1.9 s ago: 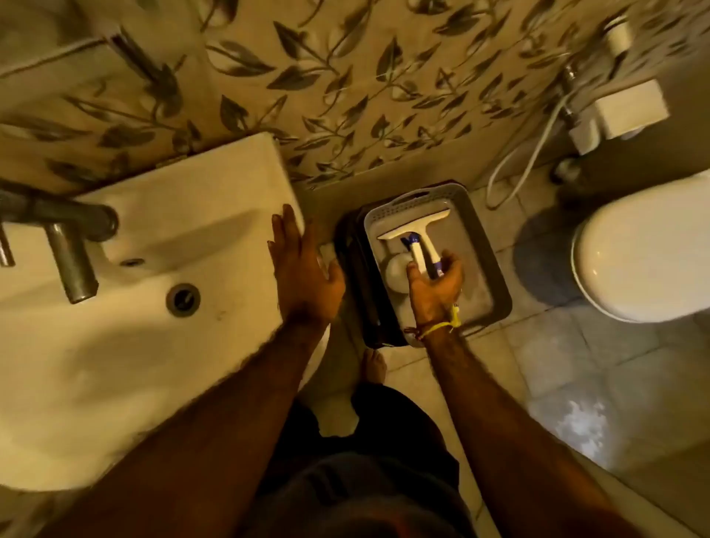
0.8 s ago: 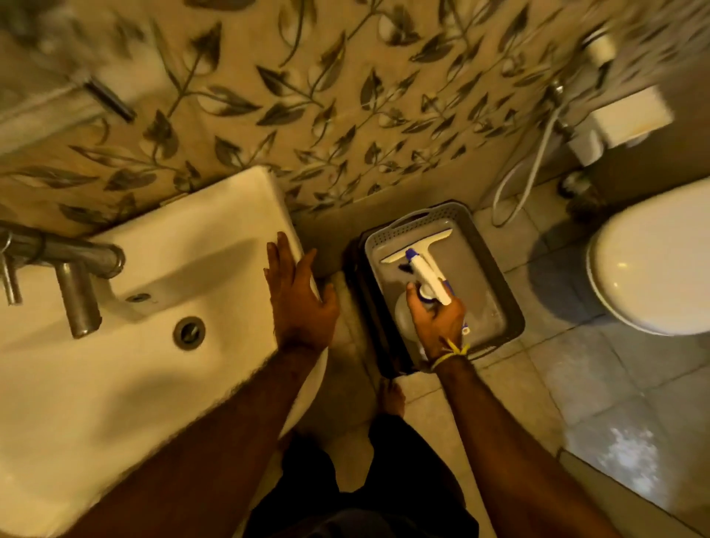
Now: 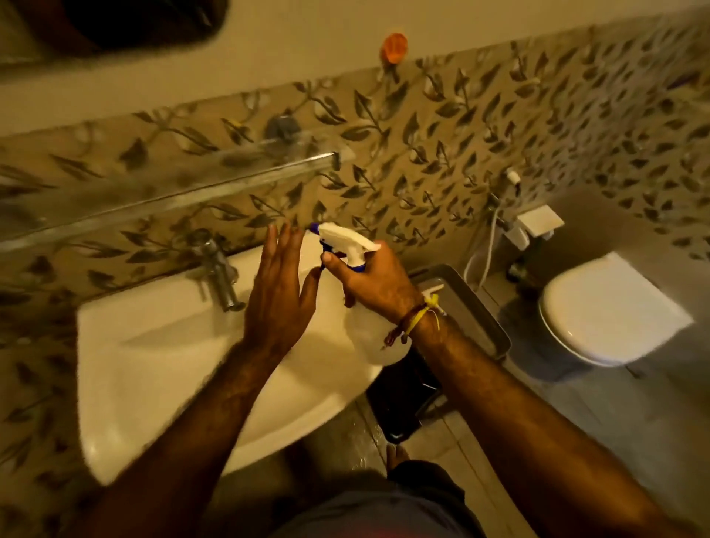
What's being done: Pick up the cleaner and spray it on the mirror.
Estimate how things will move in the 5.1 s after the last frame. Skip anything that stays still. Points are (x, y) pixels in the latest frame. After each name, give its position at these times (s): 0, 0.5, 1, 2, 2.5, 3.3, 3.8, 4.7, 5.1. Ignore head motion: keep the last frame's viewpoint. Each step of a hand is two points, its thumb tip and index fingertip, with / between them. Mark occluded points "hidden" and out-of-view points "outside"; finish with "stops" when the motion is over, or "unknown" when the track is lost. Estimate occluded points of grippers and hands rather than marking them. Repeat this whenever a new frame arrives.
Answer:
white spray bottle with blue nozzle: (372, 305) (145, 122) hidden outside outside outside outside outside outside
left hand: (315, 266)/(296, 223) outside unknown
right hand: (326, 254)/(329, 232) outside unknown

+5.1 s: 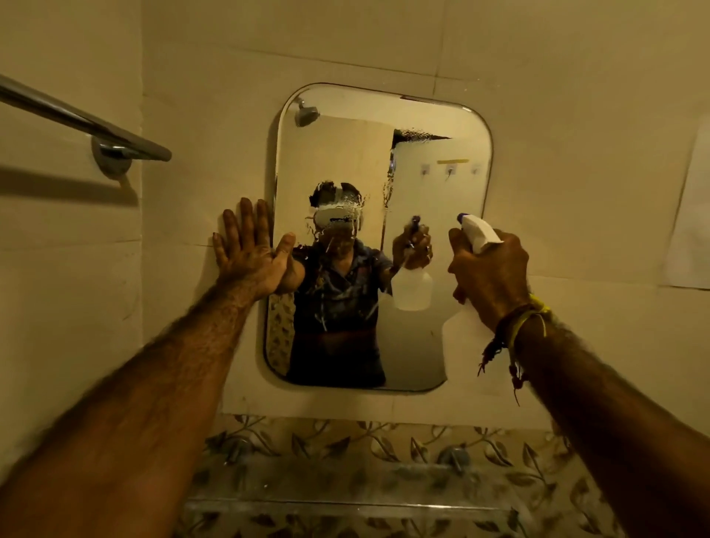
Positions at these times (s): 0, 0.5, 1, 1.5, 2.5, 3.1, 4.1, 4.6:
white spray bottle with blue nozzle: (475, 319) (428, 353) (403, 378) (479, 392) (409, 445) (485, 415) (375, 461) (461, 491)
left hand: (291, 237)/(257, 202) (287, 268)/(259, 236) (284, 270)/(260, 238) (300, 278)/(261, 251) (296, 297)/(259, 264) (309, 299)/(262, 263) (293, 330)/(266, 281) (356, 372)/(336, 328)
right hand: (453, 228)/(464, 225) (388, 269)/(397, 264) (356, 297)/(367, 288) (448, 310)/(459, 307) (361, 376)/(372, 382) (453, 319)/(462, 325) (327, 380)/(335, 385) (415, 391)/(423, 405)

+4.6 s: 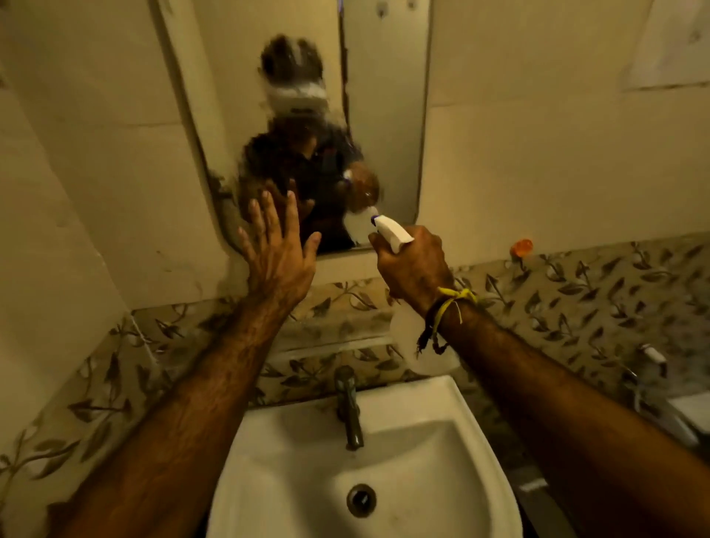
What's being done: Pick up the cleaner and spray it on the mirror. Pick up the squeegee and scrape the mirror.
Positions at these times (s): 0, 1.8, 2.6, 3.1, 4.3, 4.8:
white spray bottle with blue nozzle: (419, 307) (556, 490) (564, 488) (564, 488) (564, 488) hidden
white squeegee with blue patterned handle: hidden (565, 470) (568, 482) (582, 471) (477, 318) (337, 199)
left hand: (315, 233)/(286, 193) (510, 488)/(479, 438) unknown
right hand: (371, 234)/(379, 246) (545, 474)/(553, 472) (588, 509)/(589, 509) (579, 474)/(586, 487) (481, 350)/(487, 352) (347, 241)/(352, 230)

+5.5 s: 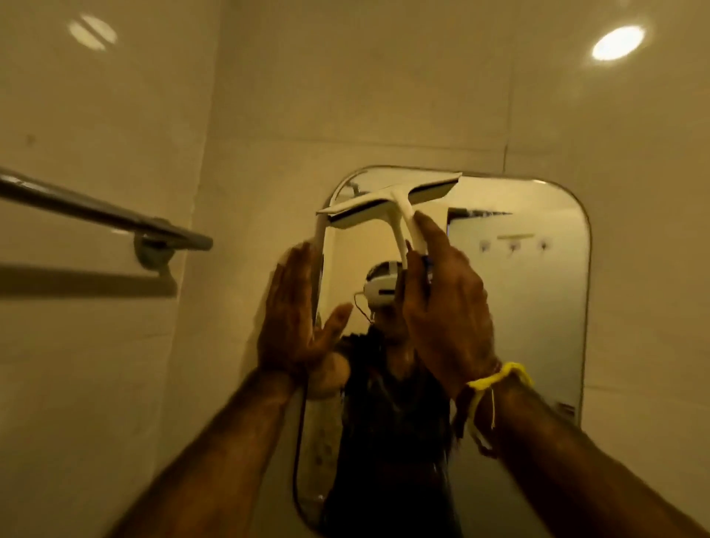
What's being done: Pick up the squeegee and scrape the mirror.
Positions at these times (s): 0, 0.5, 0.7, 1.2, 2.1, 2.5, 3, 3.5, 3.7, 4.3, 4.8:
white squeegee with blue patterned handle: (406, 216) (387, 241) (388, 206) (399, 195) (460, 204) (466, 225) (513, 216) (560, 209) (536, 274) (531, 268) (492, 250)
left hand: (346, 303)/(311, 248) (350, 309)/(304, 250) (355, 311)/(304, 252) (356, 312)/(311, 255) (359, 314)/(325, 254) (369, 312)/(325, 252) (373, 315)/(325, 254) (375, 310)/(323, 254) (375, 311)/(323, 254) (375, 309)/(325, 253) (375, 316)/(326, 255)
right hand: (413, 252)/(424, 208) (386, 291)/(403, 243) (389, 238)/(399, 187) (404, 219)/(410, 169) (460, 222)/(465, 174) (469, 241)/(475, 195) (512, 219)/(523, 196) (564, 231)/(558, 227) (531, 285)/(559, 250) (532, 274)/(544, 254) (487, 251)/(498, 233)

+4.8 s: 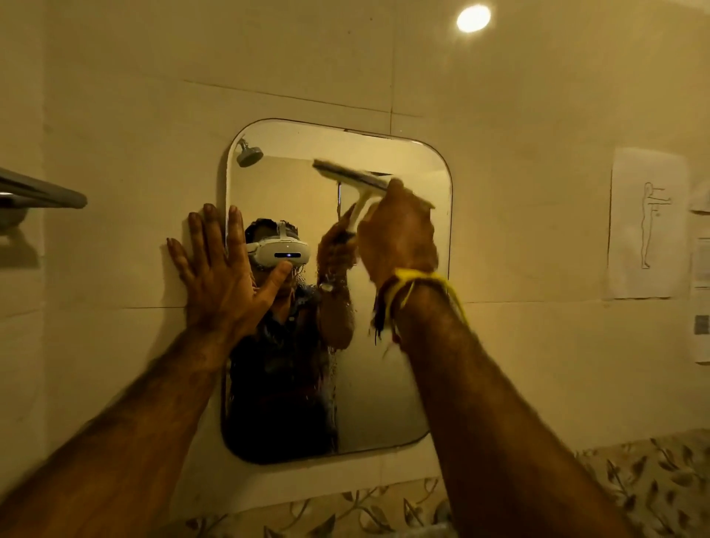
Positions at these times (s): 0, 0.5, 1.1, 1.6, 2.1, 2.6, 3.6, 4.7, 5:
white squeegee with blue patterned handle: (384, 200) (343, 182) (270, 158) (270, 189) (294, 235) (325, 247) (380, 266) (386, 238) (322, 268)
left hand: (286, 265)/(230, 209) (267, 266)/(221, 213) (260, 268)/(212, 210) (269, 274)/(177, 212) (267, 287)/(200, 211) (259, 283)/(207, 234) (273, 285)/(208, 238) (279, 302)/(208, 250) (275, 310)/(209, 249)
right hand: (381, 200)/(388, 185) (347, 192)/(351, 152) (278, 173)/(276, 128) (275, 217)/(277, 166) (295, 263)/(302, 212) (321, 276)/(337, 229) (376, 285)/(396, 247) (385, 238)/(397, 216) (313, 290)/(334, 247)

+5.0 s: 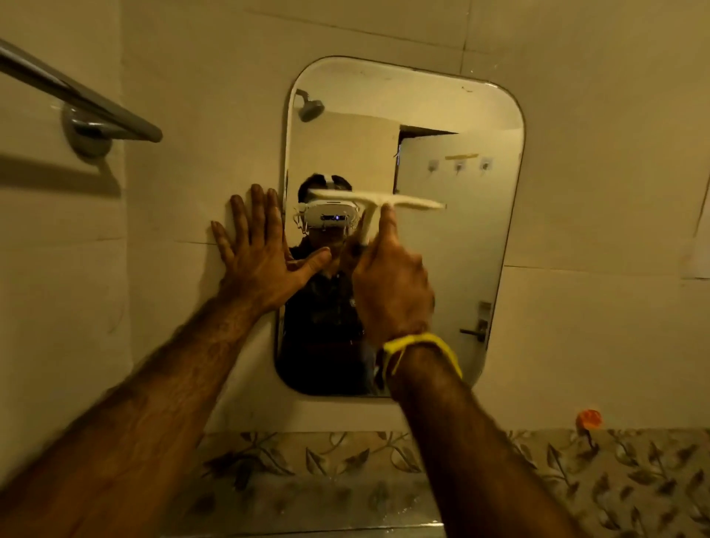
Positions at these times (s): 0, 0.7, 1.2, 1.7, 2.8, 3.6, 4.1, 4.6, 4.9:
white squeegee with blue patterned handle: (379, 215) (335, 208) (379, 224) (416, 250) (465, 240) (339, 232) (365, 242) (410, 245) (435, 267)
left hand: (328, 255)/(269, 191) (325, 298)/(255, 201) (328, 276)/(256, 201) (335, 264)/(257, 207) (318, 267)/(269, 214) (320, 314)/(245, 222) (329, 307)/(255, 230) (337, 311)/(271, 238) (338, 316)/(273, 241)
right hand: (369, 236)/(393, 194) (329, 250)/(348, 194) (374, 263)/(391, 214) (409, 276)/(430, 235) (464, 249)/(483, 223) (335, 265)/(344, 214) (366, 272)/(375, 226) (410, 268)/(424, 228) (433, 289)/(446, 251)

